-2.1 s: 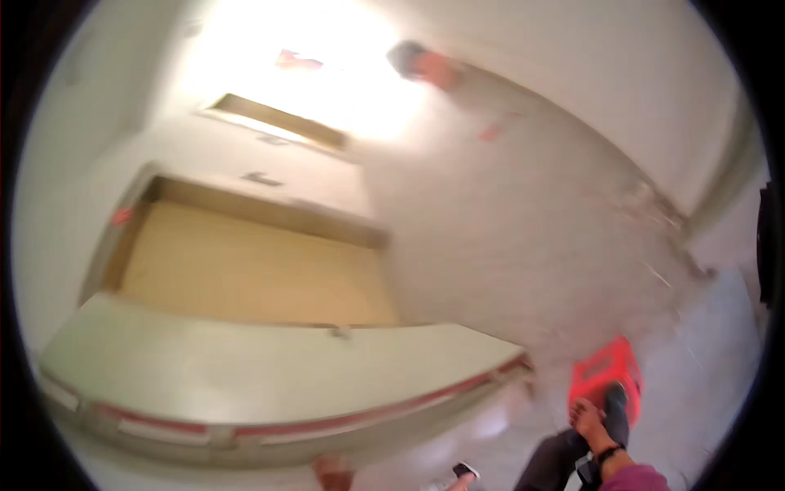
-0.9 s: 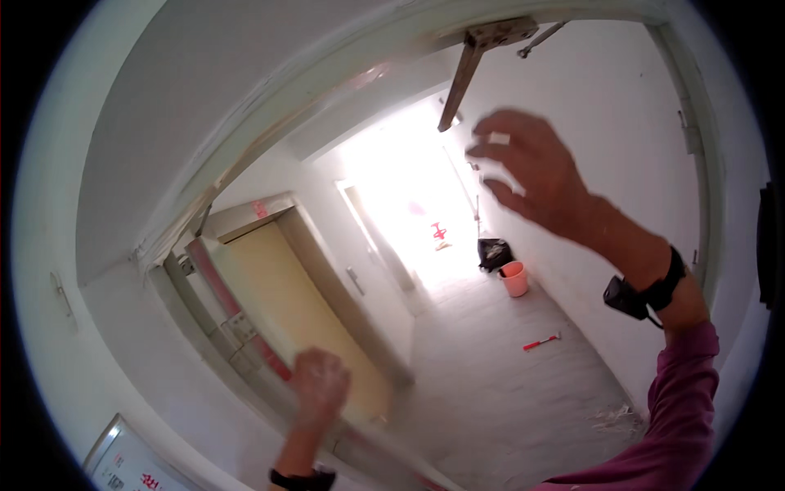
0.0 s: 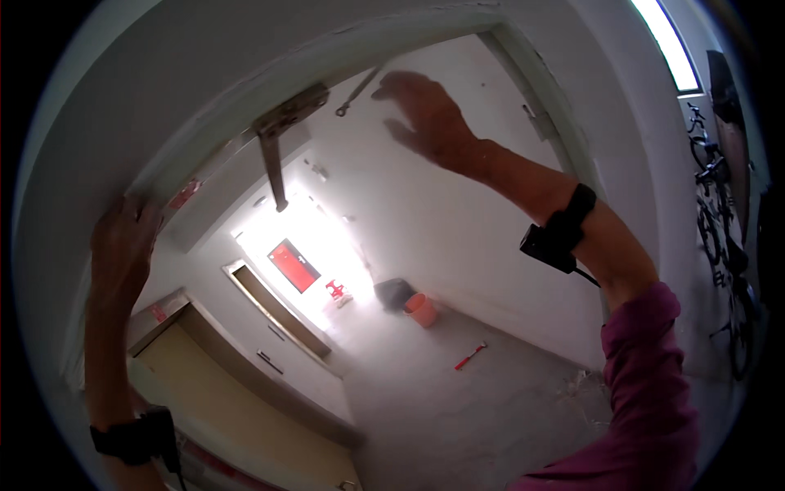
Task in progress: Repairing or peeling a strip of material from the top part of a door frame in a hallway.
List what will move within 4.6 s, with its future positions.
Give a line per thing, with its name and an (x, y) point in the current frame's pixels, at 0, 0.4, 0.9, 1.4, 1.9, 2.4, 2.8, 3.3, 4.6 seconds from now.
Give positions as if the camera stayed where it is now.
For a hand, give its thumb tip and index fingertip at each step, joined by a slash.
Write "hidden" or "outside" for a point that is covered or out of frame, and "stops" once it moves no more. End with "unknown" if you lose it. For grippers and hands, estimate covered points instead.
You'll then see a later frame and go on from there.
thin strip of whitish tape: hidden hidden hidden hidden hidden (173, 155) (183, 155) (183, 152) (208, 124)
left hand: (148, 215)/(144, 215) (138, 219)/(143, 216) (148, 220)/(141, 226) (154, 214)/(144, 221) (158, 203)/(152, 206) (163, 199)/(157, 197) (182, 182)/(176, 176) (179, 186)/(174, 185) (213, 167)/(198, 157)
right hand: (388, 119)/(378, 93) (394, 93)/(391, 78) (387, 31)/(394, 44) (399, 25)/(401, 42) (250, 161)/(233, 138) (205, 154)/(204, 151) (210, 158)/(214, 151) (210, 161)/(211, 154) (227, 133)/(240, 129)

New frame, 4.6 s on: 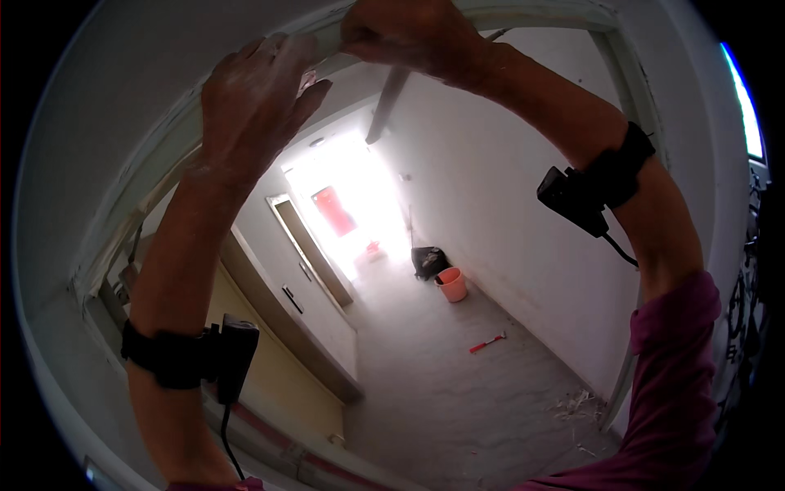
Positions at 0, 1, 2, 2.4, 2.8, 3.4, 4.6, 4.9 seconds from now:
thin strip of whitish tape: (321, 29) (330, 11) (353, 6) (357, 22) (370, 12) (360, 9) (368, 2) hidden
left hand: (313, 77)/(304, 59) (334, 38)/(327, 25) (352, 34)/(346, 24) (349, 33)/(346, 25) (347, 39)/(344, 16) (334, 32)/(333, 20) (342, 26)/(343, 14) (368, 21)/(367, 6)
right hand: (341, 44)/(360, 43) (340, 34)/(347, 8) (364, 16)/(376, 3) (368, 41)/(374, 32) (373, 36)/(387, 28) (372, 41)/(379, 25) (392, 33)/(400, 29) (395, 27)/(408, 17)

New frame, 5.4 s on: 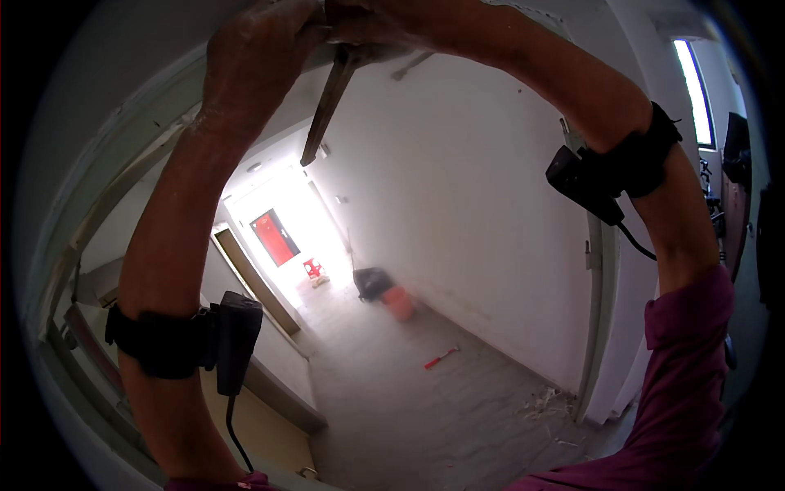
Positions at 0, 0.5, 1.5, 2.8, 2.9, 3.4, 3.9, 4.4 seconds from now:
left hand: (305, 28)/(298, 19) (327, 32)/(306, 26) (317, 26)/(315, 9) (340, 17)/(337, 3) (342, 16)/(338, 5) (330, 11)/(327, 3) (351, 15)/(336, 16) (344, 10)/(338, 2)
right hand: (327, 41)/(351, 34) (350, 31)/(360, 25) (352, 26)/(348, 21) (361, 37)/(381, 19) (360, 40)/(381, 22) (363, 25)/(376, 10) (374, 17)/(381, 11) (365, 31)/(387, 16)

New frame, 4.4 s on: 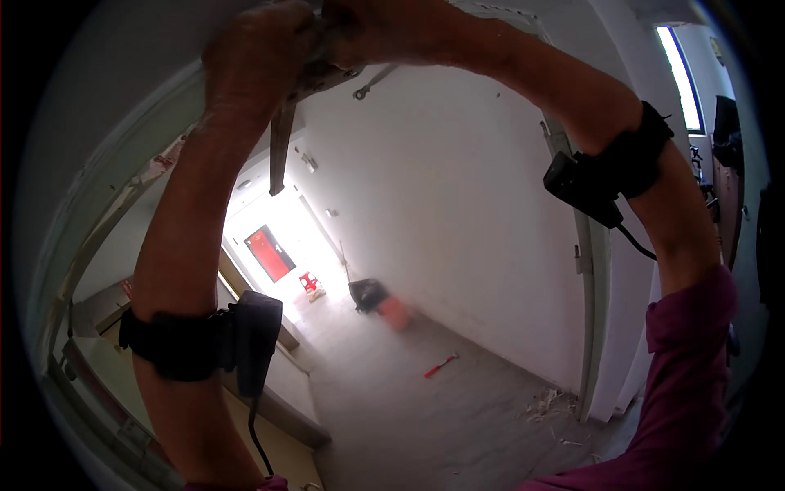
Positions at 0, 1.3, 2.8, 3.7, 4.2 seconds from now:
thin strip of whitish tape: (319, 15) (329, 10) (352, 3) (365, 3) outside
left hand: (295, 33)/(289, 24) (312, 22)/(306, 16) (332, 11)/(315, 13) (341, 12)/(330, 7) (347, 8)/(341, 1)
right hand: (314, 53)/(338, 34) (344, 34)/(360, 25) (353, 26)/(373, 20) (372, 24)/(391, 18) (375, 25)/(390, 16)

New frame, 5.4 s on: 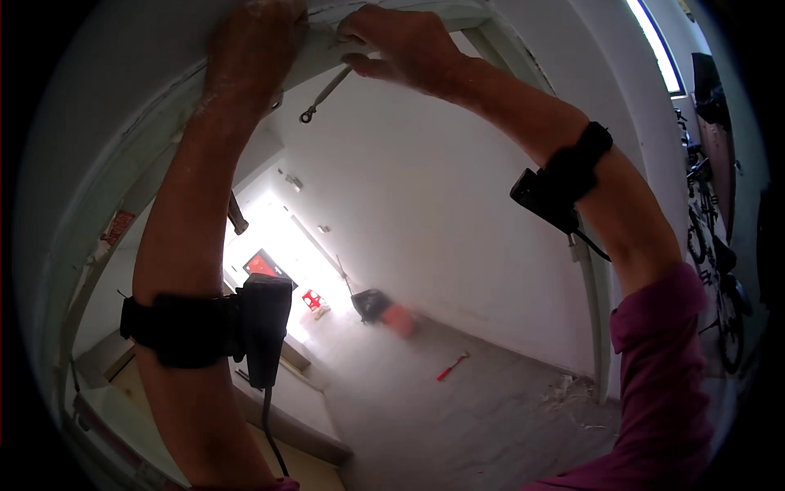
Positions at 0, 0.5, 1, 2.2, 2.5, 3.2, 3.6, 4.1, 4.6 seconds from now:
thin strip of whitish tape: (319, 17) (319, 20) (328, 23) (342, 11) (330, 6) (326, 18) hidden hidden hidden
left hand: (287, 22)/(280, 19) (285, 31)/(279, 32) (282, 27)/(278, 31) (309, 25)/(302, 24) (305, 21)/(297, 19) (307, 23)/(296, 28) (328, 18)/(320, 24) (309, 15)/(300, 26) (305, 21)/(295, 31)
right hand: (342, 60)/(346, 36) (334, 46)/(348, 40) (364, 21)/(374, 13) (357, 29)/(364, 19) (325, 37)/(334, 26) (329, 31)/(345, 26) (346, 19)/(357, 11) (336, 30)/(372, 45) (347, 36)/(372, 42)

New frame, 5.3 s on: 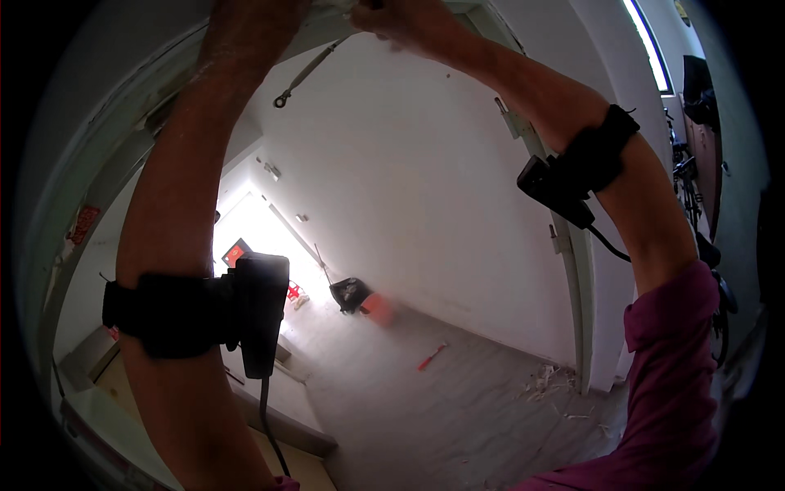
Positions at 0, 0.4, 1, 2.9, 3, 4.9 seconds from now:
thin strip of whitish tape: (329, 6) (322, 4) (326, 1) outside outside outside
left hand: (292, 3)/(280, 9) (290, 3)/(276, 11) (293, 3)/(286, 9) outside outside outside
right hand: (348, 13)/(373, 27) (339, 13)/(370, 39) outside outside outside outside

